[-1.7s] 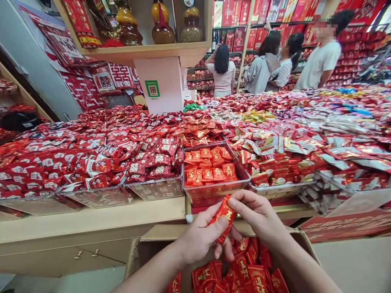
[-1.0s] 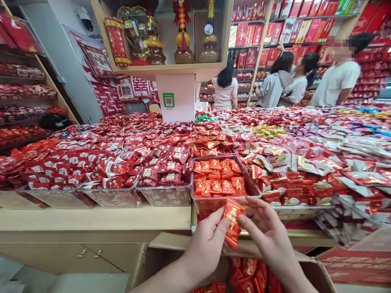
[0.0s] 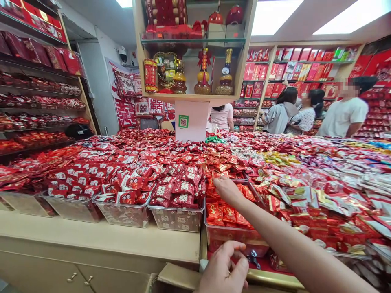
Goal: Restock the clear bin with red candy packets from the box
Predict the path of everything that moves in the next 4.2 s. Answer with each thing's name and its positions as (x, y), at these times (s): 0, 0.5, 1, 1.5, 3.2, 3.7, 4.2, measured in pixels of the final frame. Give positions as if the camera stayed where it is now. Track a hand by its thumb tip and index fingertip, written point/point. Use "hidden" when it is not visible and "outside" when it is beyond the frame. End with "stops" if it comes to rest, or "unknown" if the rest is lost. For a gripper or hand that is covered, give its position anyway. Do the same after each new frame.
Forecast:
red candy packet with gold lettering: (216, 177) (212, 187) (213, 189) (211, 188) (215, 190) stops
left hand: (246, 260)/(246, 249) (253, 279)/(256, 269) (250, 278)/(257, 273) (254, 286)/(262, 282) (261, 289)/(266, 289) (264, 292)/outside (262, 280)/(264, 276)
right hand: (217, 186)/(215, 189) (214, 195)/(214, 192) (220, 194)/(219, 189) (212, 192)/(213, 188) (263, 210)/(261, 215) unknown

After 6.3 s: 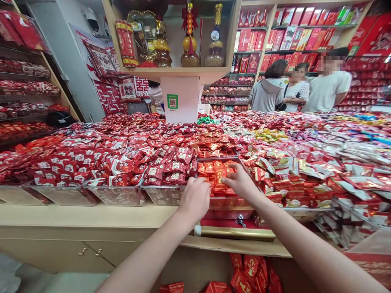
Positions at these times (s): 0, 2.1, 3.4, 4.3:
red candy packet with gold lettering: hidden hidden (234, 220) (231, 184)
left hand: (210, 188)/(213, 190) (236, 228)/(250, 223) (239, 217)/(234, 217) (226, 209)/(226, 211)
right hand: (223, 178)/(228, 167) (207, 236)/(198, 235) (240, 213)/(241, 220) (237, 184)/(234, 187)

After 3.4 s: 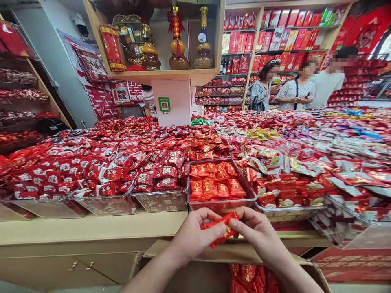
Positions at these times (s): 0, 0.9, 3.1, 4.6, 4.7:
red candy packet with gold lettering: (222, 229) (222, 188) (222, 191) hidden hidden
left hand: (229, 224)/(225, 223) (216, 215)/(217, 217) (234, 246)/(236, 239) (217, 211)/(227, 214) (214, 208)/(223, 210)
right hand: (230, 220)/(232, 226) (229, 187)/(226, 191) unknown

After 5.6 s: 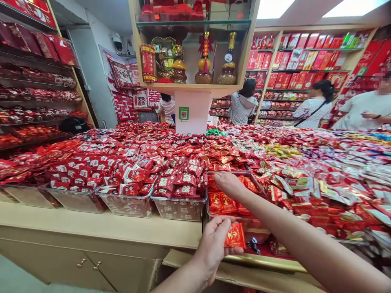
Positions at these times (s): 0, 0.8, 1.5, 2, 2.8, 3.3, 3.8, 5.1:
red candy packet with gold lettering: (234, 236) (234, 235) (232, 232) (235, 235) (234, 224) (243, 215) (242, 219) hidden
left hand: (230, 218)/(235, 220) (235, 222)/(235, 221) (235, 222)/(232, 217) (239, 224)/(235, 220) (229, 213)/(222, 202) (242, 222)/(247, 223) (249, 240)/(250, 241) (262, 265)/(269, 267)
right hand: (217, 180)/(215, 183) (212, 185)/(211, 180) (211, 190)/(207, 177) (212, 191)/(208, 180) (240, 213)/(247, 224) (255, 210)/(248, 207) (248, 204)/(252, 215) outside

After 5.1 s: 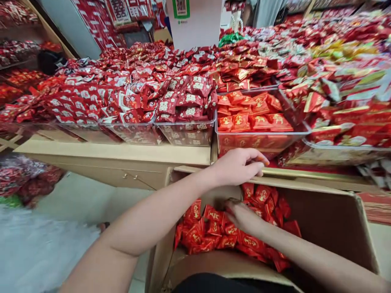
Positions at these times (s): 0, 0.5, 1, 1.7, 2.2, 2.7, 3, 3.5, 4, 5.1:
red candy packet with gold lettering: hidden (228, 204) (267, 157) (278, 111) (278, 111) (283, 115) (283, 115) (283, 115) (283, 115) hidden
red candy packet with gold lettering: hidden hidden hidden hidden hidden hidden hidden (260, 175) (259, 156) (272, 122)
left hand: (262, 166)/(268, 168) (265, 158)/(269, 164) (271, 146)/(266, 146) (257, 151)/(254, 150) (258, 158)/(258, 158) (260, 160)/(262, 160) (262, 160)/(265, 161) (275, 154)/(273, 161) (269, 150)/(255, 140) (242, 128)/(248, 138)
right hand: (226, 215)/(220, 212) (228, 212)/(230, 206) (260, 168)/(260, 156) (283, 109)/(279, 116) (280, 116)/(288, 122) unknown

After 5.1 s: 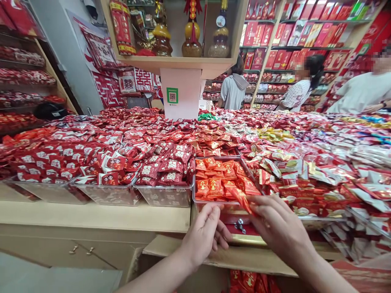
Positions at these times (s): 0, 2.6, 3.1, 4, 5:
red candy packet with gold lettering: (242, 200) (231, 191) (239, 193) (234, 185) (225, 162)
left hand: (218, 207)/(226, 212) (248, 206)/(237, 174) (237, 197)/(242, 191) (227, 190)/(217, 177) (236, 226)/(244, 226)
right hand: (251, 212)/(248, 215) (238, 185)/(235, 184) (250, 198)/(249, 193) (243, 188)/(235, 185) (226, 170)/(223, 168)

